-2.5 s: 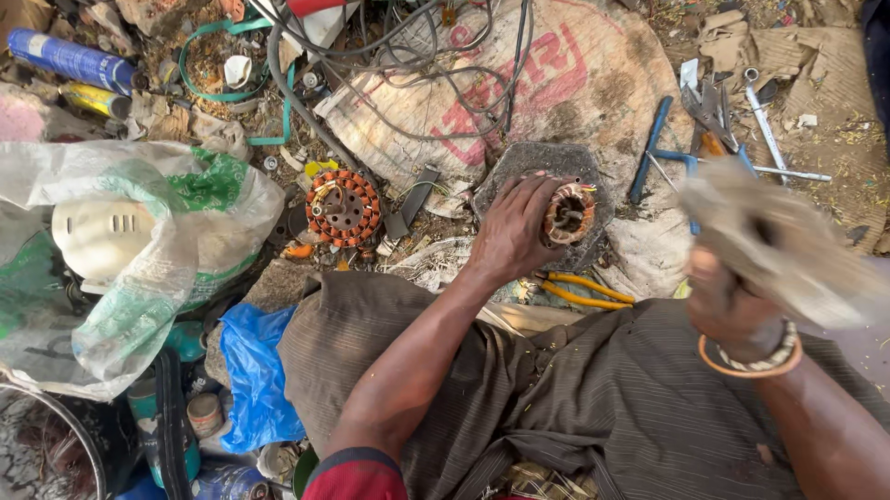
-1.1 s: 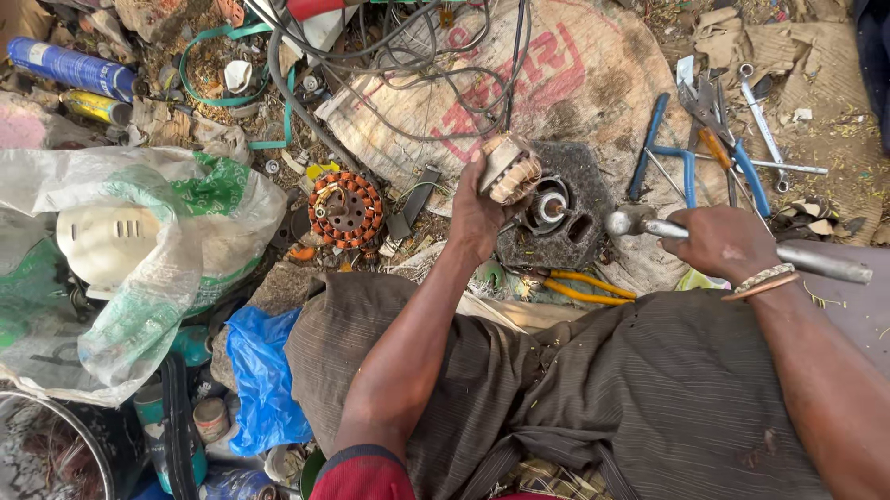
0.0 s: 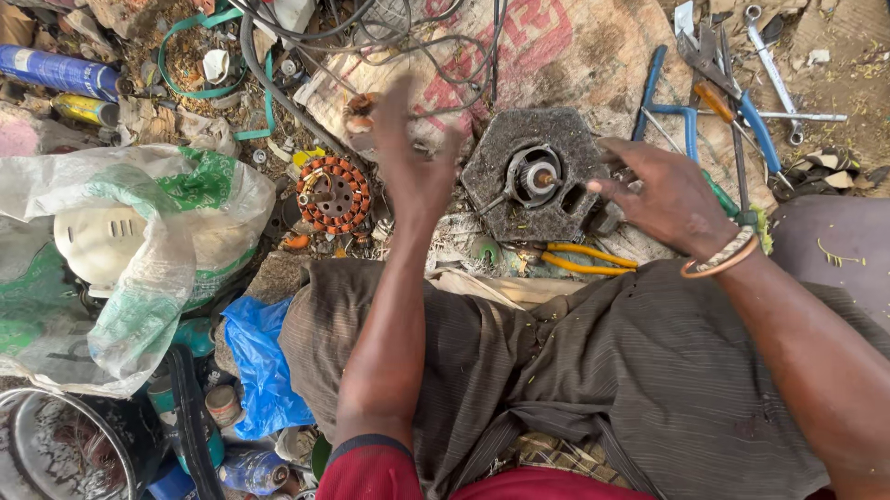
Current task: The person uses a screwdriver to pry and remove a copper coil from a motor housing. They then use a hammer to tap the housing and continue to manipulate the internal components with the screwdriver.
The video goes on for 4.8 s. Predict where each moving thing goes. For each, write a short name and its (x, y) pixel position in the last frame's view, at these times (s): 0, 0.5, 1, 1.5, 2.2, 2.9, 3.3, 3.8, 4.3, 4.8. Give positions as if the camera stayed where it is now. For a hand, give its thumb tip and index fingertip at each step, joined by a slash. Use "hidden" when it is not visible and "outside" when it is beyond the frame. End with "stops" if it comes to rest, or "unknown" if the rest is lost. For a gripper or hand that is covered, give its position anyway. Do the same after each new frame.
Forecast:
gray metal motor housing: (533, 175) (534, 171) (561, 157) (550, 163) (518, 173) (520, 168) (490, 174) (445, 198) (453, 205) (473, 197)
steel rotor with shaft: (540, 176) (545, 179) (590, 154) (570, 170) (519, 183) (526, 190) (504, 180) (455, 196) (465, 206) (482, 205)
orange-handled screwdriver: (731, 119) (731, 119) (731, 119) (731, 119) (731, 119) (731, 119) (742, 83) (689, 294) (877, 271) (653, 235)
left hand: (467, 133)/(419, 88) (528, 195)/(518, 152) (549, 229)/(535, 116) (489, 144)/(519, 139) (495, 152)/(493, 142) (507, 161)/(510, 137) (466, 145)/(496, 142) (407, 172)/(450, 164) (417, 172)/(447, 158) (440, 166)/(446, 162)
right hand: (585, 190)/(595, 140) (569, 195)/(567, 181) (649, 141)/(645, 143) (607, 179)/(611, 172) (575, 199)/(585, 165) (691, 144)/(702, 108) (700, 84)/(711, 60) (737, 221)/(687, 202) (798, 209)/(793, 186) (635, 228)/(637, 201)

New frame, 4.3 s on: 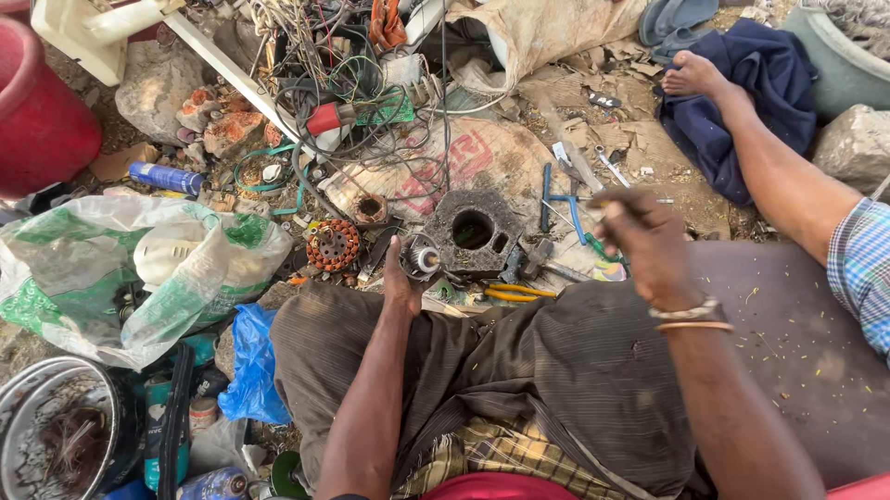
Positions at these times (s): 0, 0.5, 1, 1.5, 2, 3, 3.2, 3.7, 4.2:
gray metal motor housing: (419, 257) (436, 260) (451, 252) (460, 250) (472, 257) (473, 264) stops
steel rotor with shaft: (427, 258) (442, 266) (457, 256) (468, 260) (479, 268) (484, 282) stops
orange-handled screwdriver: (598, 192) (543, 250) (513, 250) (498, 251) (500, 250) (505, 252) (503, 253) (504, 258) (508, 260)
left hand: (395, 237)/(417, 234) (412, 236)/(419, 245) (428, 232)/(436, 235) (470, 247)/(452, 241) (482, 266)/(464, 248) (472, 269)/(466, 252) stops
right hand: (610, 214)/(603, 203) (550, 273)/(549, 254) (535, 275)/(539, 263) (521, 274)/(527, 262) (526, 275)/(533, 265) (526, 284)/(534, 277) (525, 290)/(527, 278) (528, 298)/(524, 283) (529, 299)/(524, 273)

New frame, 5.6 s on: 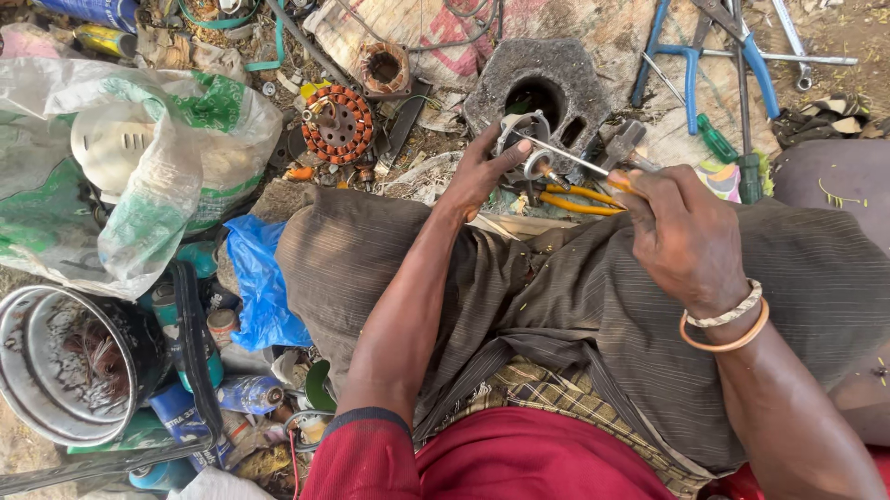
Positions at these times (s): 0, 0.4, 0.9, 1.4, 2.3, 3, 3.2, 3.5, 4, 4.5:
gray metal motor housing: (523, 139) (524, 138) (529, 135) (527, 135) (528, 133) (527, 124) (532, 133) (594, 202) (559, 164) (500, 128)
steel rotor with shaft: (537, 162) (541, 159) (547, 159) (545, 158) (549, 152) (550, 145) (555, 155) (566, 168) (585, 191) hidden
orange-handled screwdriver: (606, 174) (607, 177) (616, 171) (616, 170) (627, 167) (722, 150) (657, 153) (623, 166) (660, 181) (469, 76)
left hand: (528, 148)/(510, 116) (535, 145)/(507, 115) (538, 142)/(509, 111) (538, 144)/(509, 114) (534, 145)/(523, 114) (539, 145)/(529, 112) (554, 165)/(542, 114) (609, 236)/(597, 162) (580, 179)/(560, 128) (517, 126)/(498, 110)
right hand: (625, 198)/(633, 183) (616, 199)/(627, 188) (633, 186)/(653, 181) (633, 190)/(647, 171) (640, 182)/(662, 163) (686, 163)/(673, 182) (652, 166)/(625, 165) (632, 161)/(602, 161) (671, 149)/(635, 155) (452, 117)/(462, 102)

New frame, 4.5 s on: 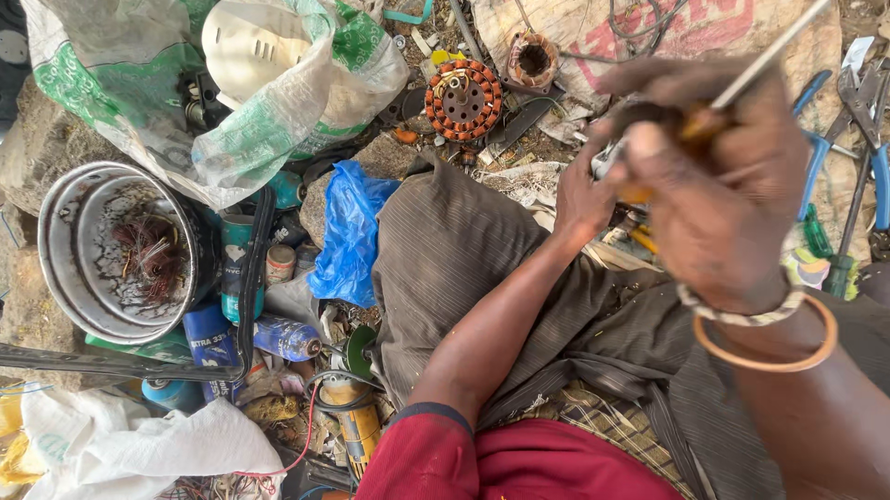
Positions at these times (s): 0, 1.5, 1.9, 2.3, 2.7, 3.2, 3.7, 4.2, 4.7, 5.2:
gray metal motor housing: (612, 156) (668, 189) (654, 186) (711, 150) (674, 162) (580, 125) (609, 135) (642, 146) (630, 176) (621, 179)
steel rotor with shaft: hidden (654, 218) (646, 215) (687, 196) (649, 207) (622, 219) (496, 86) (179, 100) stops
orange-handled screwdriver: (716, 107) (733, 224) (716, 223) (745, 219) (702, 217) (681, 229) (538, 90) (751, 205) (782, 232) (741, 239)
left hand: (637, 160)/(611, 137) (655, 218)/(658, 173) (665, 204)/(638, 158) (628, 169)/(626, 192) (619, 158)/(644, 140) (552, 122)/(555, 121) (575, 111)/(600, 115) (602, 111)/(620, 111) (644, 184)/(625, 134) (637, 187)/(619, 137)
right hand: (676, 140)/(689, 129) (675, 226)/(695, 209) (650, 224)/(688, 203) (746, 202)/(721, 186) (702, 211)/(674, 203) (658, 235)/(654, 212) (510, 121)/(497, 112) (723, 221)/(738, 184) (809, 251)/(856, 252) (756, 256)/(785, 263)

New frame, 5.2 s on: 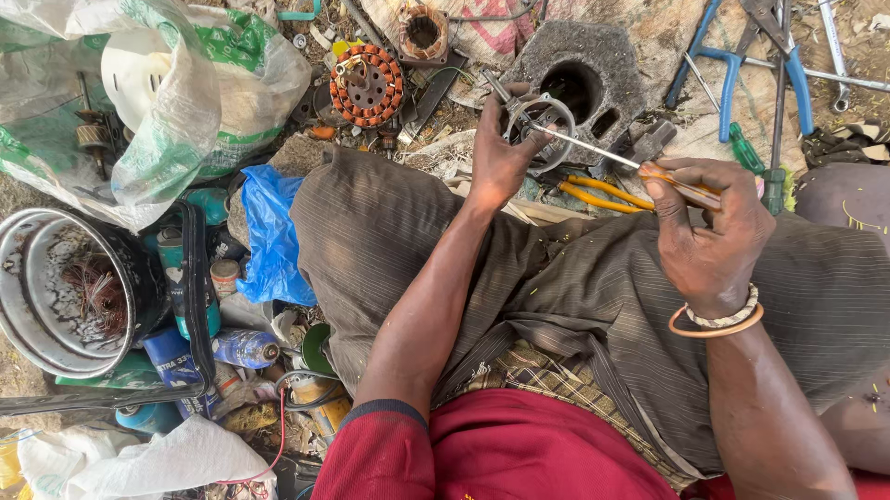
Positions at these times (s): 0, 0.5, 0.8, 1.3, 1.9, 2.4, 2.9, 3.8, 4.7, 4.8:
gray metal motor housing: (538, 132) (545, 132) (544, 133) (541, 137) (544, 136) (545, 133) (548, 132) (549, 134) (577, 144) (582, 143)
orange-handled screwdriver: (638, 167) (636, 166) (629, 169) (632, 173) (622, 170) (631, 174) (639, 174) (639, 172) (622, 126) (636, 131)
left hand: (555, 137)/(527, 90) (557, 133)/(533, 89) (555, 131)/(532, 94) (558, 136)/(538, 100) (557, 133)/(536, 99) (560, 130)/(536, 96) (562, 130)/(540, 94) (561, 132)/(543, 96) (593, 147)/(566, 99) (594, 149)/(568, 100)
right hand: (655, 180)/(683, 182) (650, 180)/(679, 179) (644, 191)/(666, 177) (648, 183)/(664, 173) (643, 192)/(665, 168) (651, 191)/(666, 181) (662, 190)/(674, 187) (652, 182)/(678, 183) (597, 132)/(626, 96) (593, 136)/(620, 108)

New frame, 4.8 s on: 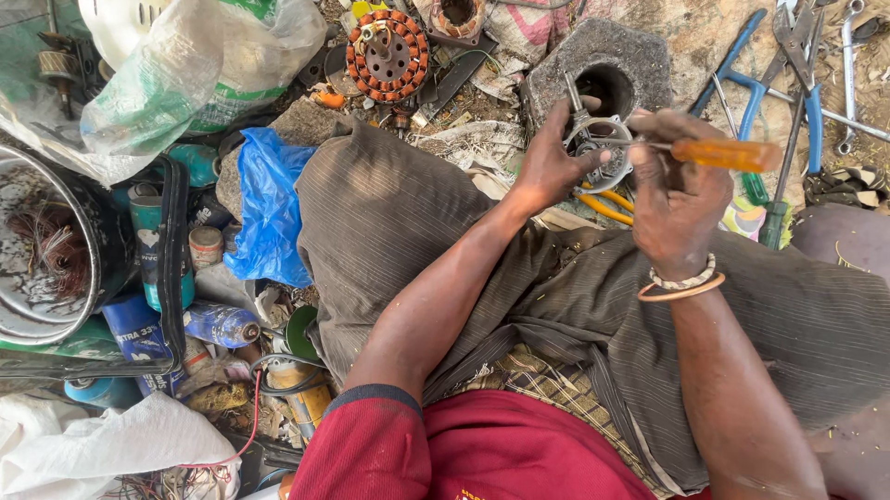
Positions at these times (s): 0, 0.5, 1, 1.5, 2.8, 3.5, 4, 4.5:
gray metal motor housing: (599, 150) (599, 156) (598, 160) (595, 155) (617, 142) (526, 123) (530, 137) (548, 144)
orange-handled screwdriver: (673, 149) (652, 155) (660, 154) (834, 162) (697, 123) (651, 196) (633, 196) (633, 196)
left hand: (611, 158)/(592, 104) (611, 162)/(595, 108) (609, 170)/(598, 112) (594, 134)/(600, 113) (455, 103)/(444, 61) (496, 99)/(526, 77) (556, 154)/(536, 98) (552, 172)/(567, 110)
right hand: (627, 147)/(661, 123) (622, 154)/(650, 119) (620, 164)/(640, 134) (801, 134)/(779, 142) (657, 147)/(659, 144) (660, 199)/(656, 201) (642, 204)/(636, 197) unknown

